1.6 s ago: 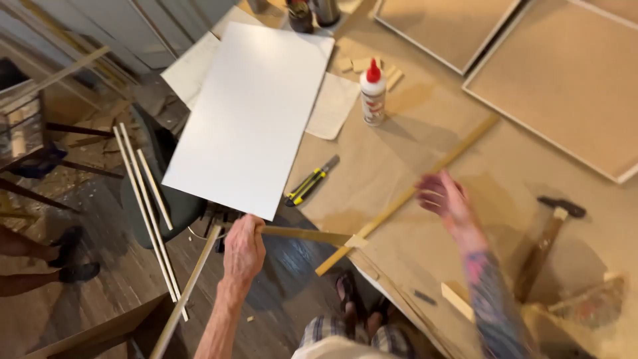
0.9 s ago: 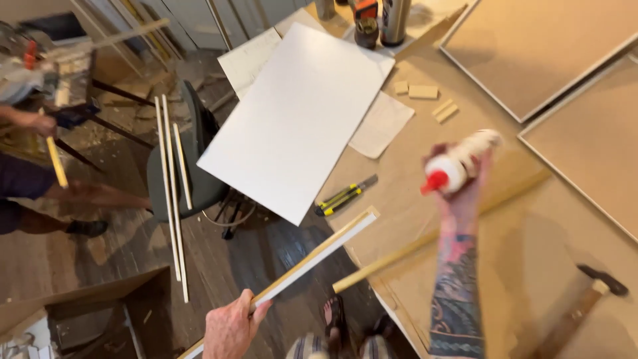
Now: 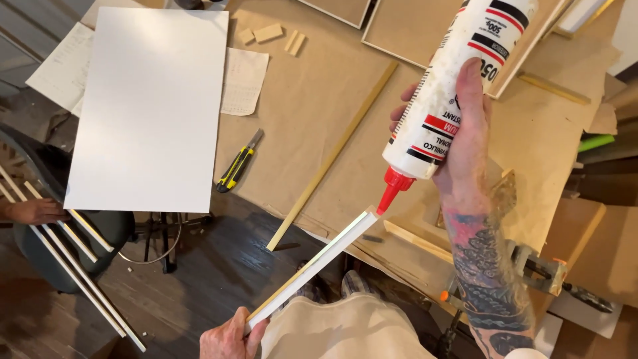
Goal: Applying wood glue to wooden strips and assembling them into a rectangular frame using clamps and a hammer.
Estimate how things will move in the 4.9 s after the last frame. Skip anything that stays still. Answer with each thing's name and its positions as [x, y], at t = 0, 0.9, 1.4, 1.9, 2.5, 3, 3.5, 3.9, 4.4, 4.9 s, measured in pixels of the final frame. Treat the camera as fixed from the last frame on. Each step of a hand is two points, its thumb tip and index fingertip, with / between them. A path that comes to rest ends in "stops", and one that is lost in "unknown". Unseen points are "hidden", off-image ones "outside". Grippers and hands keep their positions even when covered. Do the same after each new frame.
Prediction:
white glue bottle with red nozzle: [456, 90] [446, 106] [430, 119] [419, 129] [393, 95] [377, 144] [352, 153] stops
L-shaped white and gold frame half: [304, 274] [305, 274] [304, 277] [303, 281] [298, 285] [290, 288] [287, 294] [293, 296] [298, 297] [299, 294]
left hand: [263, 320]/[244, 333] [261, 325]/[242, 332] [262, 326]/[241, 334] [262, 329]/[241, 336] [257, 336]/[238, 344] [250, 343]/[233, 356] [247, 346]/outside [247, 348]/outside [253, 347]/[237, 358] [252, 346]/[239, 358]
right hand: [472, 67]/[425, 78] [471, 68]/[419, 90] [461, 74]/[411, 94] [453, 78]/[408, 96] [403, 81]/[393, 77] [377, 151]/[379, 148] [348, 166]/[343, 167] [375, 225]/[337, 224] [380, 226]/[340, 231] [387, 222]/[345, 232]

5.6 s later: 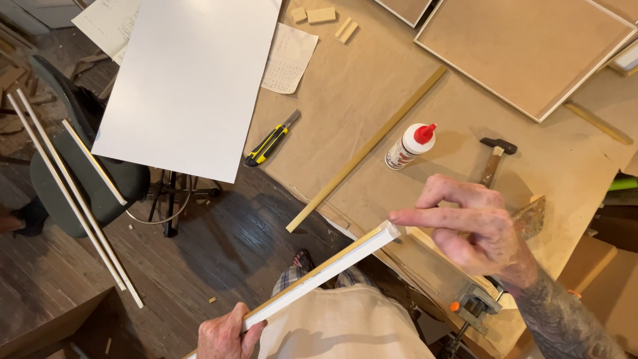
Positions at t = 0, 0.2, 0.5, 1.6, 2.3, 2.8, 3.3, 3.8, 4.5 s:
right hand: [436, 216]/[397, 215] [429, 218]/[391, 219] [425, 223]/[390, 223] [438, 235]/[404, 239] [447, 253]/[406, 239] [453, 238]/[402, 222] [468, 257]/[407, 222] [446, 255]/[389, 231] [490, 284]/[411, 249]

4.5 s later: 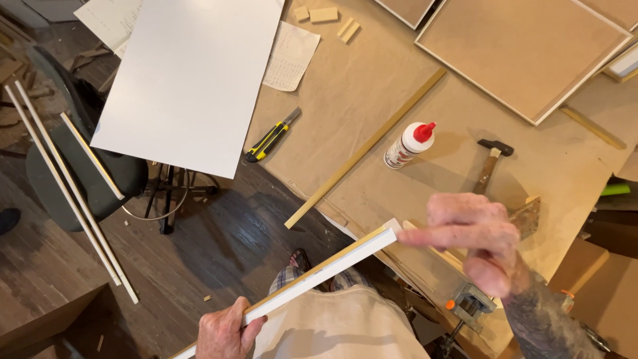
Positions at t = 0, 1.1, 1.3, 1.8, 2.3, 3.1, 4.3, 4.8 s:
white glue bottle with red nozzle: [410, 145] [410, 145] [410, 145] [410, 145] [410, 145] [410, 145] outside outside
L-shaped white and gold frame half: [315, 274] [227, 274] [243, 250] [334, 231] [306, 235] [326, 238] [318, 229] [328, 226]
right hand: [491, 275]/[413, 242] [252, 122]/[250, 119] [317, 138]/[328, 111] [416, 193]/[454, 151] [418, 203]/[453, 158] [424, 151]/[386, 168] [627, 213]/[607, 208] outside

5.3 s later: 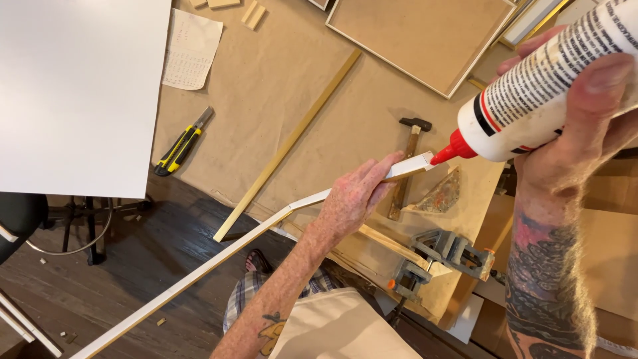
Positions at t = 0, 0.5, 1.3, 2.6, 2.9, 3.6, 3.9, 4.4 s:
white glue bottle with red nozzle: [543, 95] [537, 94] outside [258, 87] stops
L-shaped white and gold frame half: [249, 236] [246, 236] [232, 243] [198, 254] [205, 253] stops
left hand: [388, 182]/[397, 156] [386, 183]/[398, 157] [382, 188]/[387, 163] [349, 202]/[347, 177] stops
right hand: [592, 67]/[542, 60] [573, 65]/[564, 42] outside [410, 168]/[359, 166] [385, 217]/[346, 206] [388, 206]/[351, 193] [391, 206]/[350, 192] [401, 216]/[358, 202]

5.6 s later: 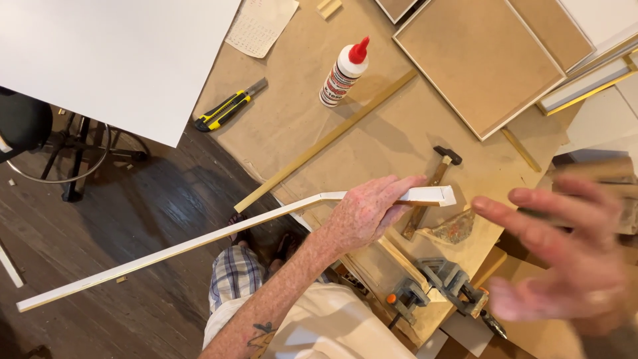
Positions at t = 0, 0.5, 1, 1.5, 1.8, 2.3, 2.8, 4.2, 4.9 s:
L-shaped white and gold frame half: [253, 221] [256, 221] [257, 220] [258, 220] [257, 220] [259, 220] [243, 230] [520, 193] [497, 155]
left hand: [409, 204]/[421, 179] [406, 200]/[419, 177] [406, 202]/[420, 178] [406, 202]/[421, 178] [409, 203]/[422, 178] [408, 204]/[421, 178] [377, 218]/[381, 177] [474, 160]/[484, 161] [447, 112]/[455, 113]
right hand: [488, 283]/[505, 218] [453, 281]/[458, 224] [434, 269]/[438, 208] [452, 267]/[448, 205] [460, 265]/[456, 197] [484, 229]/[494, 164] [422, 207]/[471, 123] outside [458, 299]/[486, 300]

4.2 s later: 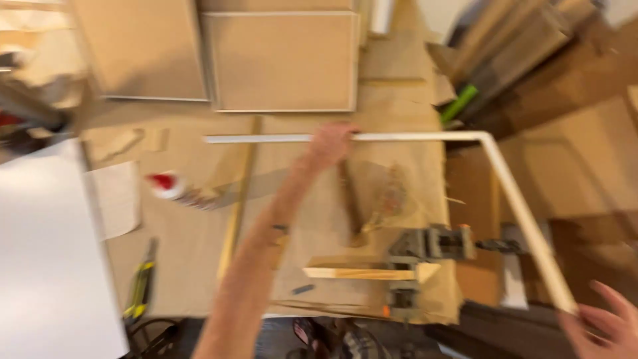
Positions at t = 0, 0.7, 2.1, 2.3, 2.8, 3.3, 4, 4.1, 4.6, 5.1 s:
white glue bottle with red nozzle: [181, 190] [181, 190] [181, 190] [181, 190] [181, 190] [181, 190] [181, 190] [181, 190] [190, 195] [92, 221]
L-shaped white and gold frame half: [399, 137] [362, 120] [353, 119] [350, 117] [349, 120] [348, 122] [336, 146] stops
L-shaped white and gold frame half: [239, 199] [239, 199] [239, 199] [239, 199] [235, 217] [234, 258] outside outside outside outside
left hand: [349, 140]/[359, 132] [303, 121]/[309, 116] [297, 124]/[305, 117] [287, 133]/[289, 121] [232, 235]/[229, 218] [216, 297]/[220, 275] outside outside outside outside
right hand: [554, 307]/[588, 281] [437, 263]/[461, 241] [430, 248]/[439, 234] [431, 247]/[440, 231] [422, 227]/[446, 201] [414, 223]/[436, 196] [279, 219]/[262, 236] [261, 216]/[237, 241] [218, 187]/[193, 189] [94, 172]/[92, 168]

